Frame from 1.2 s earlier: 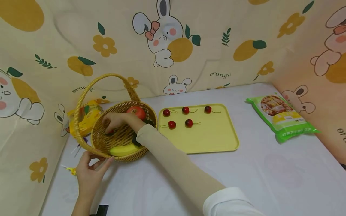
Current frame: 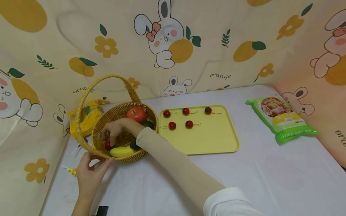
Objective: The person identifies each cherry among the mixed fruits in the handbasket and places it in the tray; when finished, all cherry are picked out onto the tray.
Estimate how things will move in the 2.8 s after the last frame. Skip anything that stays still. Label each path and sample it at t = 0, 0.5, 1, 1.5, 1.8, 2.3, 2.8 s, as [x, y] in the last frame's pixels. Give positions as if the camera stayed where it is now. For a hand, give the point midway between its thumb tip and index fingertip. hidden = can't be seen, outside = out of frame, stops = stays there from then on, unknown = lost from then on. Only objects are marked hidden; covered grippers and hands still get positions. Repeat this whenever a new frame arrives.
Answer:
red cherry: [108, 145] [106, 143] [123, 115] [186, 122] [201, 123] [209, 121] [209, 122]
right hand: [111, 143] [110, 146] [123, 119] [185, 124] [202, 125] [211, 123] [211, 124]

